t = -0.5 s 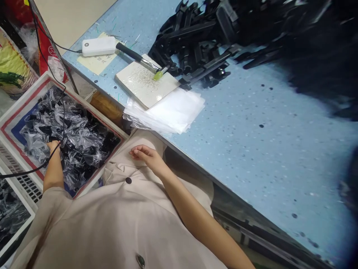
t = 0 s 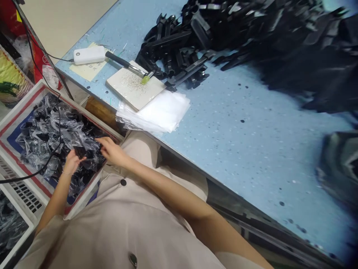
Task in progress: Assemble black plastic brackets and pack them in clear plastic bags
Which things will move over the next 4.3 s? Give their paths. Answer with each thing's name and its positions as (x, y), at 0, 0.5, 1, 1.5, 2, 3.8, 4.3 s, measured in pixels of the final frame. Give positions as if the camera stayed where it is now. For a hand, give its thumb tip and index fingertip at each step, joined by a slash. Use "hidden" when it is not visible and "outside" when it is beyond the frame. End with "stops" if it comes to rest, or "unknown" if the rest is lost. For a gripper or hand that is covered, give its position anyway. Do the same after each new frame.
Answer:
black brackets in clear bag: (88, 150) (87, 149) (85, 136) (80, 136) hidden hidden hidden
left hand: (80, 158)/(80, 149) (88, 150)/(87, 149) (89, 129)/(79, 122) (73, 127)/(71, 127) (44, 128)/(37, 124) (33, 130)/(21, 125) (72, 131)/(71, 124)
right hand: (102, 150)/(95, 142) (94, 163)/(91, 166) (100, 161)/(97, 163) (104, 157)/(102, 159) (104, 157)/(101, 159) (105, 154)/(103, 155) (106, 153)/(103, 155)

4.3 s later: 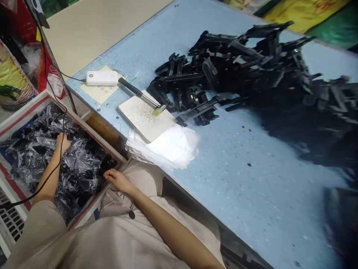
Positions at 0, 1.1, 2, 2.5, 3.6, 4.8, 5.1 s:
heap of black plastic brackets: (246, 67) (246, 67) (293, 65) (263, 95) outside stops
black plastic bracket: hidden hidden hidden hidden (226, 173) (309, 216) (298, 215)
black plastic bracket: hidden hidden hidden hidden (320, 225) outside outside
left hand: (71, 144)/(71, 136) (39, 146)/(32, 139) (280, 1)/(242, 4) (292, 54)/(282, 42) (244, 181)/(232, 154) (350, 242)/(309, 176) outside/(303, 181)
right hand: (106, 177)/(103, 178) (106, 177)/(103, 177) outside unknown

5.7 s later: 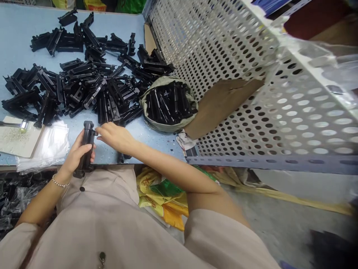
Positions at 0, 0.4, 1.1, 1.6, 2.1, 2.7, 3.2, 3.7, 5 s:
black plastic bracket: (86, 148) (82, 143) (95, 137) (93, 131) (93, 131) (93, 131) (93, 131) hidden hidden
black plastic bracket: (122, 155) (122, 155) (125, 146) (106, 139) (94, 150) (93, 149) (80, 139) (95, 145) hidden
left hand: (93, 144)/(90, 129) (87, 138)/(86, 128) (105, 144)/(101, 128) (107, 144)/(101, 127) (97, 137)/(98, 130) (94, 133)/(97, 139) (80, 126)/(78, 122) (96, 134)/(87, 121) (89, 133)/(92, 126)
right hand: (95, 135)/(95, 136) (88, 160)/(93, 156) (126, 143)/(122, 140) (113, 132)/(109, 141) (102, 132)/(103, 142) (100, 139)/(99, 135) (90, 153)/(91, 151) unknown

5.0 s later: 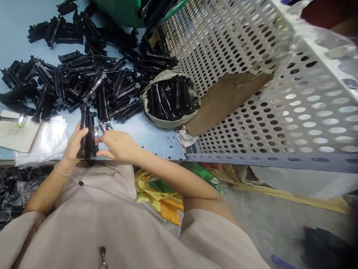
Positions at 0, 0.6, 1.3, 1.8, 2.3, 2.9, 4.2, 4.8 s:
black plastic bracket: (86, 133) (75, 138) (86, 132) (90, 133) (93, 128) hidden hidden hidden
black plastic bracket: hidden hidden hidden (129, 124) (107, 134) (97, 127) hidden hidden
black plastic bracket: hidden hidden hidden hidden hidden hidden (106, 117) (94, 138)
left hand: (87, 129)/(90, 122) (77, 135)/(73, 125) (90, 134)/(82, 123) (104, 142)/(95, 128) (114, 131)/(114, 120) (101, 136)/(91, 114) (97, 118)/(103, 111) (100, 127)/(100, 126)
right hand: (96, 152)/(99, 141) (167, 66)/(168, 55) (158, 55)/(157, 55) (133, 128)/(130, 118) (109, 126)/(106, 124) (105, 117)/(102, 129) (118, 132)/(113, 124) (103, 113)/(101, 119)

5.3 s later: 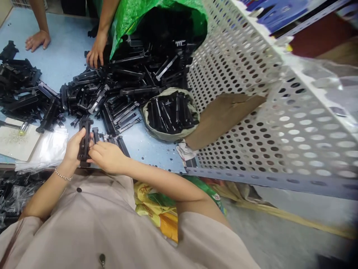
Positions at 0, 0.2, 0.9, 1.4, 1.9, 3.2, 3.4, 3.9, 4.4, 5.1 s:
black plastic bracket: (85, 141) (71, 138) (84, 145) (80, 174) (84, 137) (67, 145) (61, 155) (39, 178) hidden hidden
clear plastic bag: hidden hidden hidden hidden (57, 147) (53, 150) (52, 149) (39, 175) hidden hidden
left hand: (86, 127)/(90, 133) (71, 129)/(75, 132) (87, 144)/(79, 132) (84, 155)/(85, 150) (58, 147)/(55, 150) (43, 151)/(46, 139) (44, 155)/(45, 139) (39, 200)/(46, 189) unknown
right hand: (85, 164)/(90, 160) (103, 138)/(106, 137) (109, 153)/(108, 140) (97, 157)/(88, 152) (83, 146)/(84, 146) (66, 154)/(66, 154) (65, 160)/(63, 162) (61, 165)/(58, 160) (77, 145)/(77, 146) (73, 143)/(76, 146)

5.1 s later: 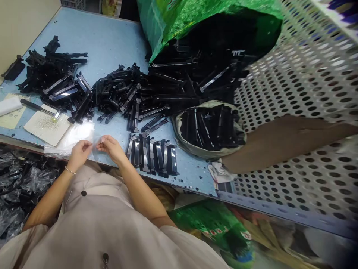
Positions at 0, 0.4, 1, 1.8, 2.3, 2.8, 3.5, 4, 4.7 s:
clear plastic bag: (93, 146) (90, 142) (97, 137) (106, 139) (56, 189) (38, 186) hidden hidden hidden
black plastic bracket: (133, 149) (133, 149) (129, 150) (117, 147) (49, 188) (35, 189) hidden hidden hidden
black plastic bracket: (145, 153) (145, 153) (145, 153) (145, 153) (144, 151) (124, 152) (112, 137) (92, 128) (93, 148)
left hand: (93, 147)/(92, 146) (94, 147)/(88, 149) (92, 142)/(96, 140) (99, 150)/(110, 136) (54, 187)/(59, 180) (49, 182)/(40, 186) (81, 136)/(74, 137) (78, 136)/(73, 136) (76, 140)/(79, 125)
right hand: (100, 137)/(100, 140) (93, 143)/(96, 145) (132, 156)/(135, 149) (115, 154)/(113, 155) (142, 150)/(144, 144) (131, 161)/(133, 153) (116, 147)/(114, 146) (92, 134)/(91, 133) (98, 152)/(95, 155)

